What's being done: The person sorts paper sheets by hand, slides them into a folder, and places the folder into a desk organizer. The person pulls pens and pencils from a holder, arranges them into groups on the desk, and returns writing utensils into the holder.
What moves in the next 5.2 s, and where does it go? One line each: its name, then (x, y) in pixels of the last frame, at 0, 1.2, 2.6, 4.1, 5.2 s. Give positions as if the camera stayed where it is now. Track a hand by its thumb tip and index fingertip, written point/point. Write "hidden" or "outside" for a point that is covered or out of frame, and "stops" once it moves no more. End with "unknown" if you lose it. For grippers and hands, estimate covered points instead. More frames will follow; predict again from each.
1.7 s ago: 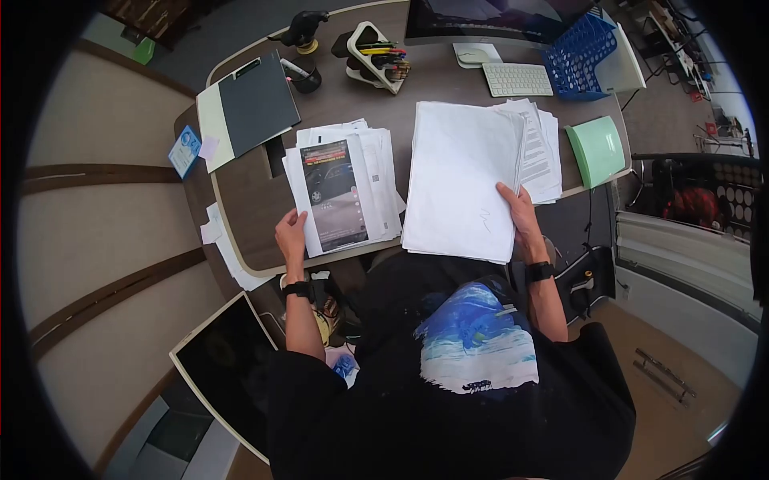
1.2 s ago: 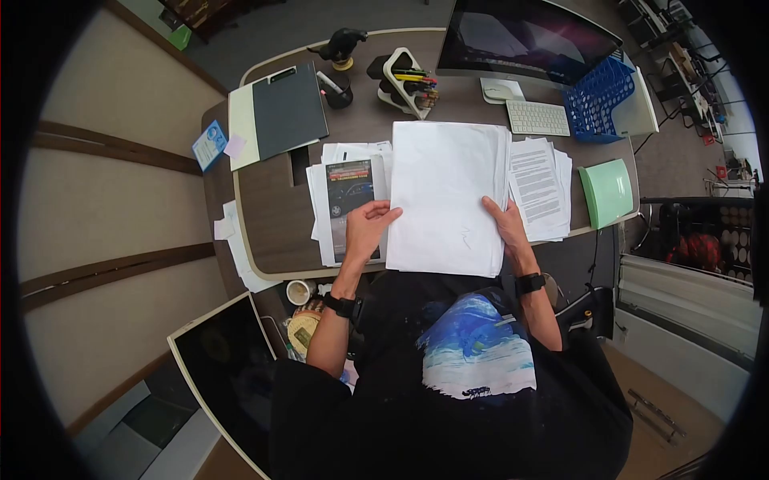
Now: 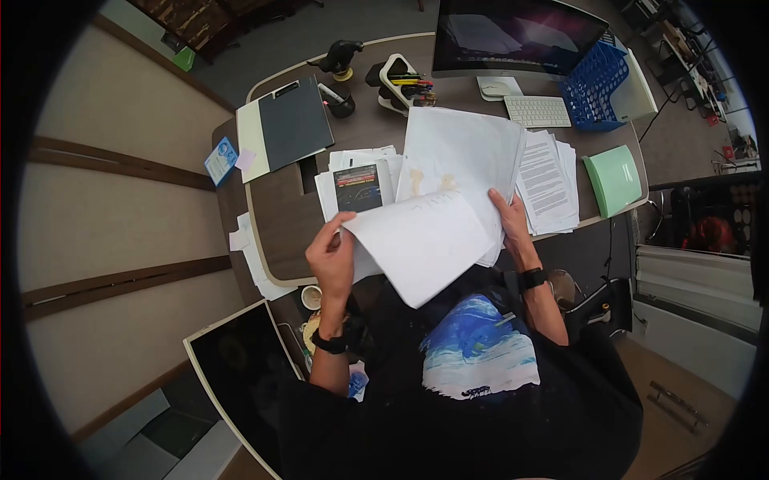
stack of printed and handwritten paper sheets: (454, 192) (461, 211) (444, 214) (458, 210) (461, 209)
bunch of mostly blank white sheets: (427, 228) (456, 240) (440, 247) (446, 261) (450, 246)
left hand: (350, 234)/(350, 217) (386, 241)/(379, 239) (387, 236)/(383, 231) (389, 230)/(392, 236) (404, 232)/(400, 222)
right hand: (491, 190)/(487, 186) (507, 203)/(499, 198) (473, 211)/(470, 194) (490, 204)/(522, 156) (493, 202)/(495, 204)

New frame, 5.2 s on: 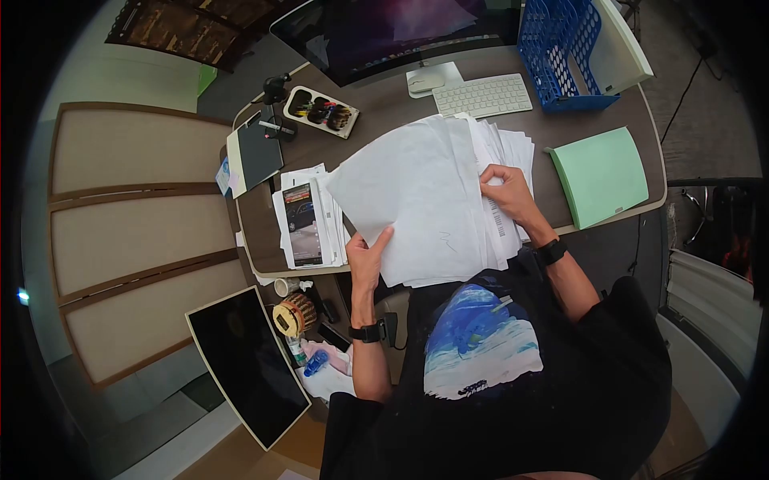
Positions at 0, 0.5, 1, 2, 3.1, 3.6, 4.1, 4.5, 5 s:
stack of printed and handwritten paper sheets: (445, 199) (445, 199) (544, 156) (473, 196) (450, 193) (456, 201) (456, 206) (450, 203) (440, 195)
bunch of mostly blank white sheets: (411, 202) (408, 200) (366, 210) (467, 138) (467, 138) (467, 138) (467, 138) hidden hidden
left hand: (389, 230)/(386, 222) (387, 229)/(384, 221) (346, 237)/(342, 232) (429, 206)/(417, 194) (407, 207)/(399, 202) (412, 209)/(407, 205) (422, 213)/(417, 208) (408, 215)/(403, 211) (385, 234)/(381, 225)
right hand: (476, 186)/(480, 189) (475, 182)/(473, 182) (553, 169)/(552, 139) (503, 179)/(521, 142) (493, 189)/(485, 185) (490, 195)/(488, 189) (489, 204)/(488, 199) (492, 197)/(489, 188) (482, 190)/(480, 178)

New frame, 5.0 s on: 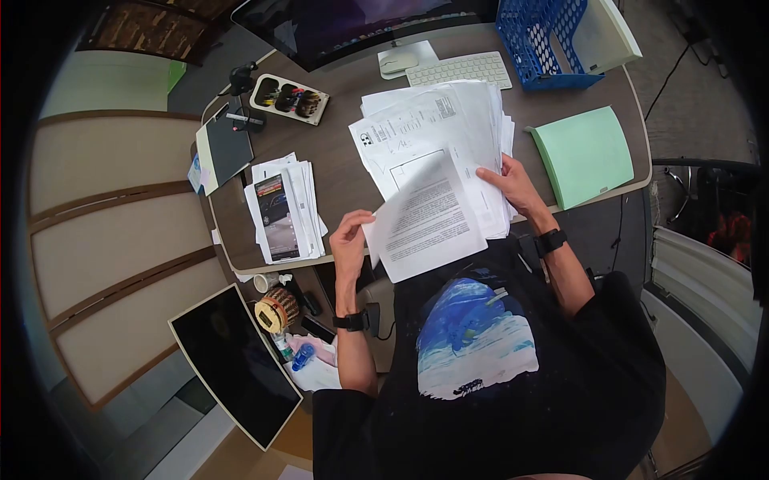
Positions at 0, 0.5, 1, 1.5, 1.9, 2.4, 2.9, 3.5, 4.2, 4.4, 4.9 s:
stack of printed and handwritten paper sheets: (433, 180) (422, 184) (424, 181) (418, 186) (421, 188) (419, 195) (425, 193) (425, 184) (429, 192) stops
left hand: (374, 225)/(369, 216) (386, 215)/(376, 215) (374, 220)/(376, 211) (370, 216)/(367, 206) (377, 218)/(370, 207) (361, 225)/(356, 222) (380, 218)/(379, 215) (390, 219)/(381, 206) (393, 229)/(396, 223) (392, 224)/(395, 220) (399, 227)/(399, 219)
right hand: (478, 173)/(475, 161) (472, 179)/(468, 168) (478, 172)/(469, 170) (474, 176)/(466, 170) (474, 177)/(469, 162) (477, 176)/(469, 170) (478, 174)/(471, 165) (479, 175)/(471, 166) (480, 177)/(470, 172) (482, 172)/(472, 170) (493, 158)/(477, 164)

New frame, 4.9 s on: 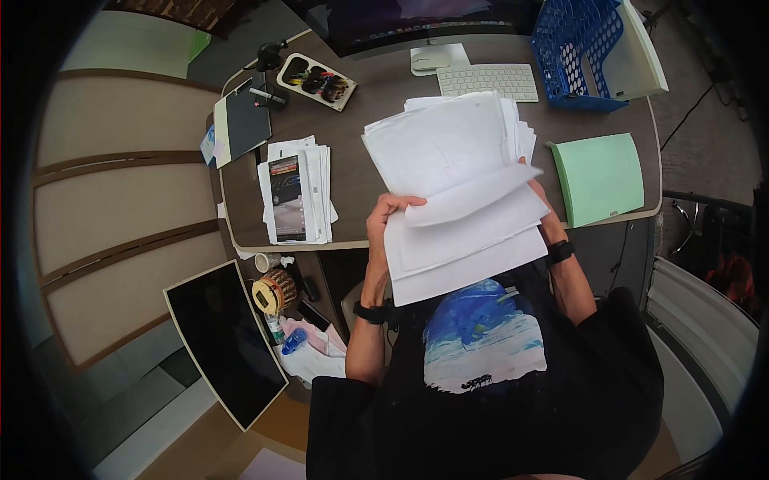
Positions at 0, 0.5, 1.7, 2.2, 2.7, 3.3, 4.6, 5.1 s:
stack of printed and handwritten paper sheets: (452, 190) (451, 193) (449, 180) (454, 195) (447, 185) (436, 178) (434, 183) (437, 189)
left hand: (416, 215)/(417, 208) (420, 219)/(421, 212) (418, 213)/(416, 201) (415, 230)/(413, 222) (413, 216)/(413, 205) (412, 211)/(403, 195) (415, 207)/(411, 194) (410, 215)/(405, 206)
right hand: (515, 162)/(498, 166) (497, 168)/(485, 173) (503, 174)/(490, 172) (498, 174)/(486, 173) (500, 173)/(484, 173) (494, 177)/(481, 175) (488, 178)/(479, 175) (485, 191)/(484, 186)

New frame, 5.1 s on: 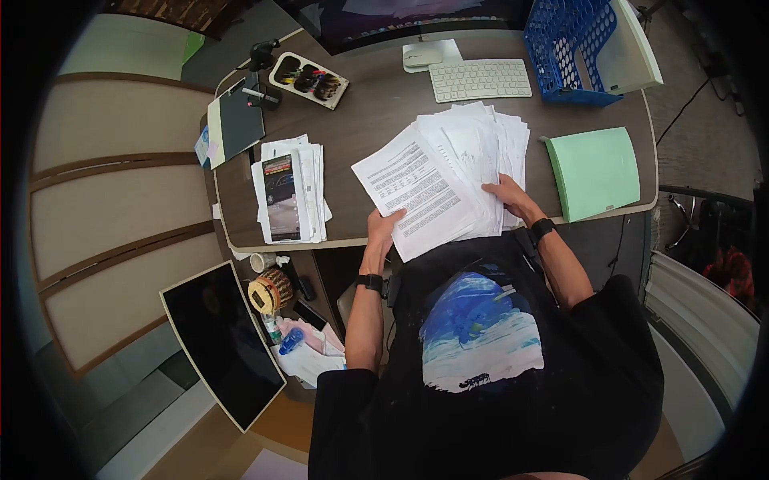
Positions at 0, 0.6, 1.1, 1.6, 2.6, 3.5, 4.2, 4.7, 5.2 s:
stack of printed and handwritten paper sheets: (433, 184) (439, 185) (432, 182) (437, 182) (436, 181) (445, 190) (435, 180) (448, 199) (440, 203)
left hand: (405, 210)/(400, 201) (389, 220)/(387, 210) (389, 211)/(384, 201) (393, 213)/(383, 192) (390, 208)/(380, 200) (393, 213)/(400, 206) (408, 202)/(399, 184) (409, 216)/(417, 208) (405, 220)/(409, 212)
right hand: (481, 185)/(480, 180) (488, 176)/(482, 169) (485, 176)/(478, 169) (486, 177)/(480, 171) (486, 173)/(477, 176) (491, 174)/(479, 176) (491, 167)/(477, 172) (493, 160)/(476, 169) (482, 171)/(473, 175)

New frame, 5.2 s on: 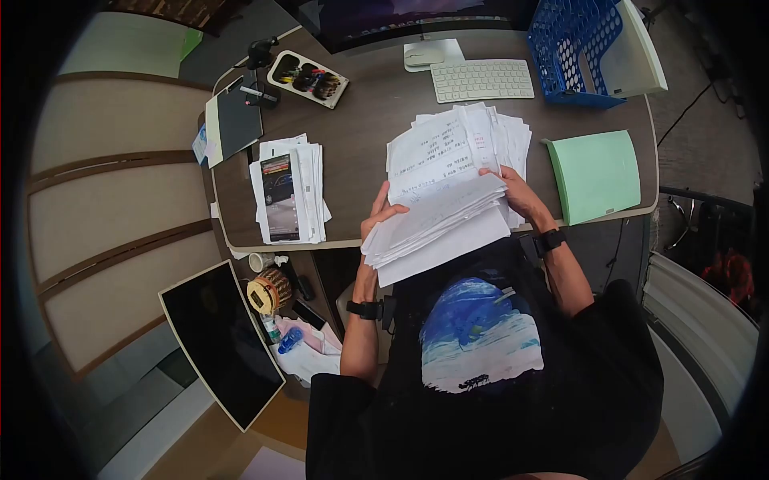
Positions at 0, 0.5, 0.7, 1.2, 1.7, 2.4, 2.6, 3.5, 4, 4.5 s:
stack of printed and handwritten paper sheets: (440, 202) (434, 198) (433, 192) (435, 183) (427, 178) (427, 180) (427, 183) (436, 195) (433, 191) (440, 209)
left hand: (405, 219)/(408, 211) (395, 211)/(391, 190) (401, 214)/(390, 197) (410, 218)/(407, 204) (401, 207)/(380, 190) (399, 198)/(390, 190) (399, 198)/(393, 192) (401, 219)/(403, 211) (400, 206)/(392, 192) (398, 206)/(376, 190)
right hand: (482, 171)/(473, 175) (481, 175)/(469, 182) (481, 176)/(469, 182) (482, 173)/(472, 173) (483, 169)/(467, 170) (485, 173)/(470, 172) (485, 172)/(470, 172) (492, 161)/(474, 161) (479, 178)/(463, 167) (493, 212)/(464, 198)

